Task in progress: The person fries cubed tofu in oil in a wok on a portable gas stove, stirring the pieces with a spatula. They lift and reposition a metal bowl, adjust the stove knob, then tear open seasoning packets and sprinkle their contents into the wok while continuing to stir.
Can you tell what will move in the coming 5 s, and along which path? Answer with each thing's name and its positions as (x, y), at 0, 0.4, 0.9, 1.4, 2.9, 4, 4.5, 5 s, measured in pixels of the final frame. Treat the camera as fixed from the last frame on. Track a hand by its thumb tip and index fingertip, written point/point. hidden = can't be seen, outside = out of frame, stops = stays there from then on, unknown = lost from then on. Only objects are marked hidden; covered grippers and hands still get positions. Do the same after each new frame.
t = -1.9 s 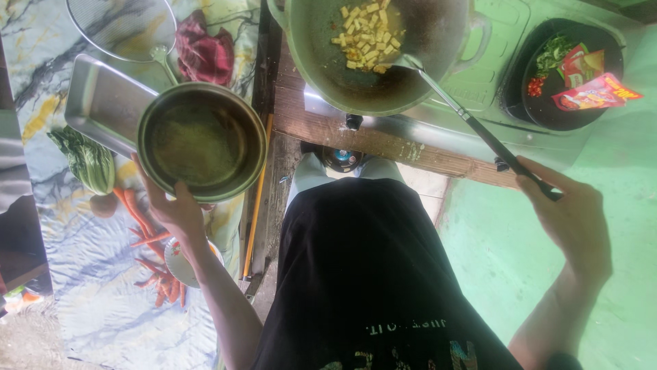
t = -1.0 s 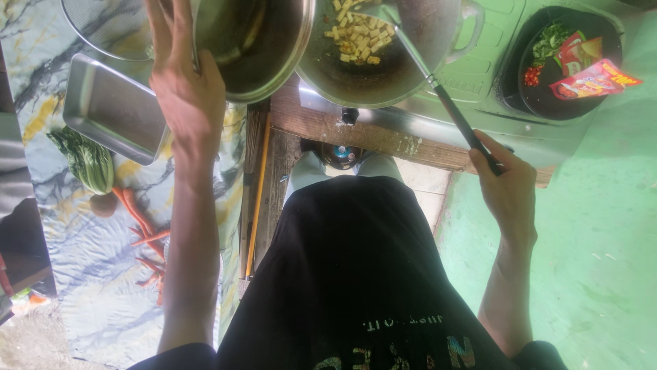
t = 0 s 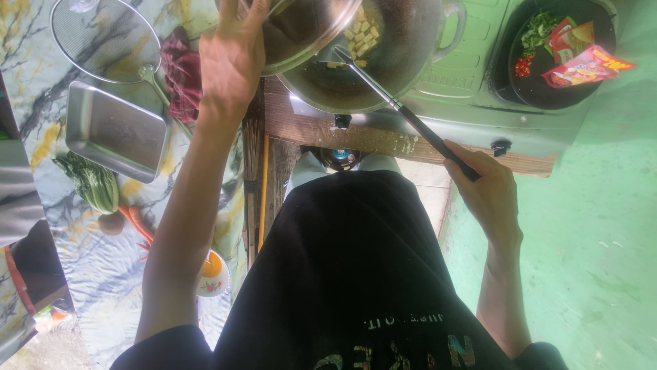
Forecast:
round metal bowl: (298, 23) (312, 22) (301, 19) (190, 33) (160, 200) (163, 207) (152, 206) (152, 206)
metal spatula with black handle: (398, 107) (399, 111) (400, 128) (412, 74) (364, 89) (353, 78) stops
black stove knob: (342, 121) (342, 121) (342, 121) (342, 121) (342, 121) (335, 114) (334, 114) (329, 113)
left hand: (251, 23)/outside (267, 29)/outside (254, 15)/outside (141, 65)/(102, 6) (143, 225)/(129, 209) (143, 230)/(123, 233) (118, 222)/(99, 220) (116, 209)/(103, 207)
right hand: (448, 165)/(451, 143) (446, 172)/(450, 151) (446, 189)/(451, 170) (440, 140)/(448, 119) (384, 152)/(391, 134) (324, 110)/(321, 110) stops

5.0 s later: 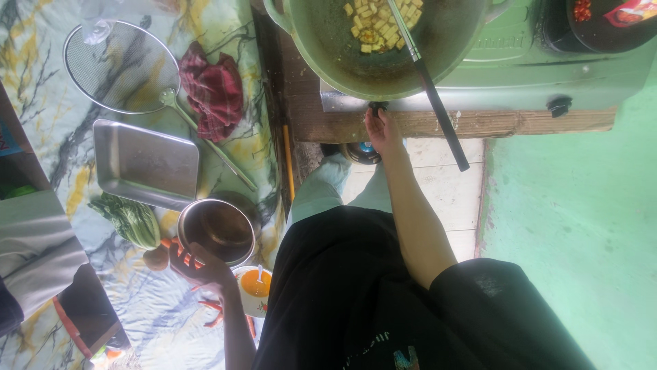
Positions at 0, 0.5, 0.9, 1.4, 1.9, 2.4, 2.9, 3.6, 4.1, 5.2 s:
metal spatula with black handle: (419, 62) (419, 62) (419, 62) (419, 62) (419, 62) (419, 62) (419, 62) outside (534, 1) outside
cubed tofu: (382, 23) (382, 23) (382, 23) (382, 23) (382, 23) (382, 23) (382, 23) (382, 23) (382, 23) outside
left hand: (190, 243)/(176, 244) (263, 186)/(260, 181) (427, 150)/(426, 145) (396, 128)/(379, 122) (390, 100)/(395, 102) (392, 104)/(395, 109) (397, 169)/(391, 164) (438, 158)/(431, 149) (370, 137)/(371, 130) (295, 122)/(299, 114)
right hand: (380, 104)/(374, 104) (369, 141)/(367, 142) (482, 166)/(475, 161) (628, 76)/(634, 66) outside (654, 48)/outside outside outside outside/(648, 22) (640, 72)/(656, 36)

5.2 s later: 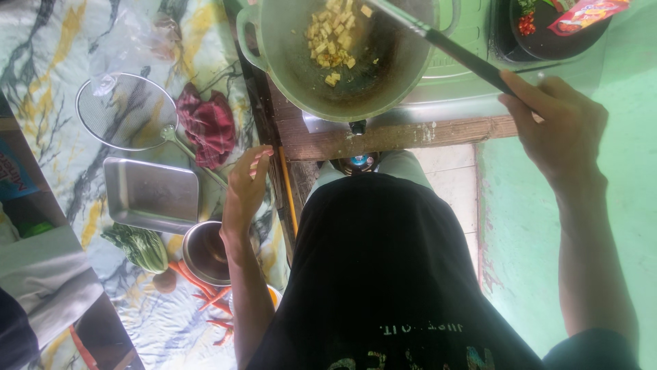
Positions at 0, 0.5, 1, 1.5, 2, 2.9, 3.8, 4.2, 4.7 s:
metal spatula with black handle: (429, 34) (438, 63) (477, 56) (458, 33) (439, 53) (462, 40) (452, 81) (415, 51) (378, 82)
cubed tofu: (333, 39) (358, 45) (361, 33) (350, 27) (356, 42) (342, 25) (355, 41) (364, 23) (364, 23)
left hand: (264, 155)/(269, 148) (274, 154)/(279, 145) (287, 144)/(291, 137) (284, 150)/(288, 140) (280, 148)/(281, 160) (277, 158)/(283, 162) (289, 164)/(290, 165) (271, 186)/(272, 180) (237, 198)/(243, 198)
right hand: (504, 101)/(506, 77) (533, 115)/(532, 94) (585, 106)/(584, 78) (568, 85)/(569, 63) (519, 87)/(521, 67) (552, 92)/(553, 65) (523, 138)/(527, 116) (449, 122)/(456, 105) (393, 160)/(402, 134)

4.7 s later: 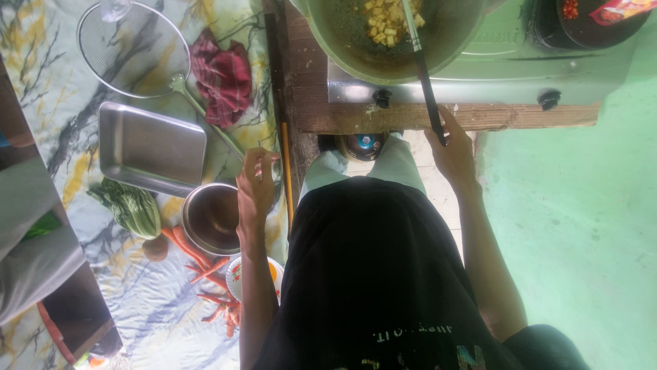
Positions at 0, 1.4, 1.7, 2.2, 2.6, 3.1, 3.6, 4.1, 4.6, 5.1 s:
metal spatula with black handle: (418, 51) (440, 36) stops
black pan with chopped chilies and greens: (602, 18) (602, 18) (602, 18) (602, 18) (602, 18) outside outside outside outside outside
left hand: (263, 155)/(268, 156) (346, 118)/(342, 116) (386, 90)/(384, 84) (474, 86)/(477, 77) (518, 74)/(519, 69) (527, 81)/(530, 74) (521, 79)/(523, 69) outside outside outside
right hand: (429, 133)/(440, 106) (409, 41)/(395, 31) (472, 39)/(468, 23) outside outside (625, 19)/(625, 9) (609, 39)/(615, 26) outside outside outside

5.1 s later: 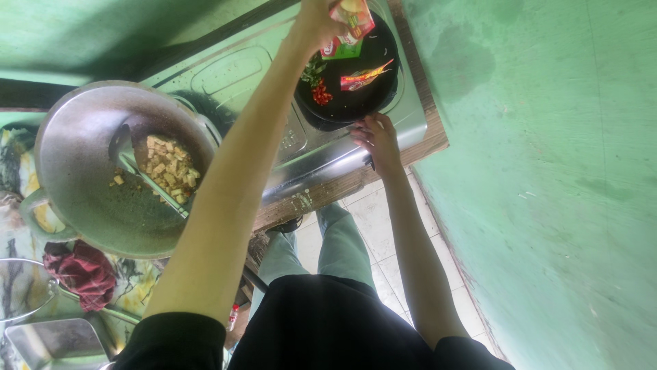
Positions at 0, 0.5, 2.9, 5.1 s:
red seasoning packet: (350, 21) (272, 129) (168, 140) (122, 170)
green seasoning packet: (344, 48) (244, 174) (59, 314) (267, 154)
left hand: (362, 24)/outside (248, 157)/(248, 134) (46, 321)/(67, 293) unknown
right hand: (367, 107)/(364, 103) (291, 171)/(297, 147) (123, 154)/(131, 150) (91, 191)/(99, 183)

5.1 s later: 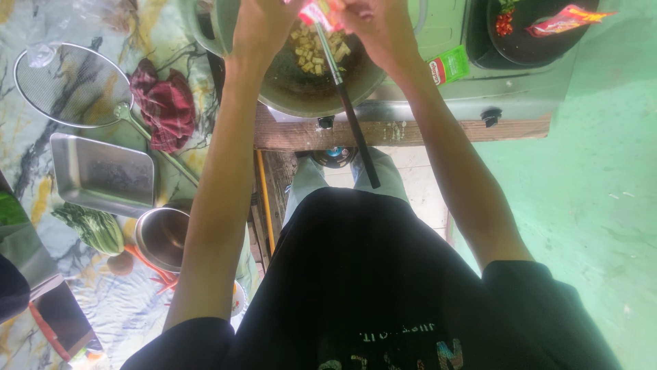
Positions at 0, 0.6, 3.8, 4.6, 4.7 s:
red seasoning packet: (322, 12) (276, 24) (288, 3) (276, 31) (260, 22)
right hand: (340, 8)/(341, 6) (295, 28)/(296, 25) outside (284, 23)/(283, 19) (268, 19)/(272, 14)

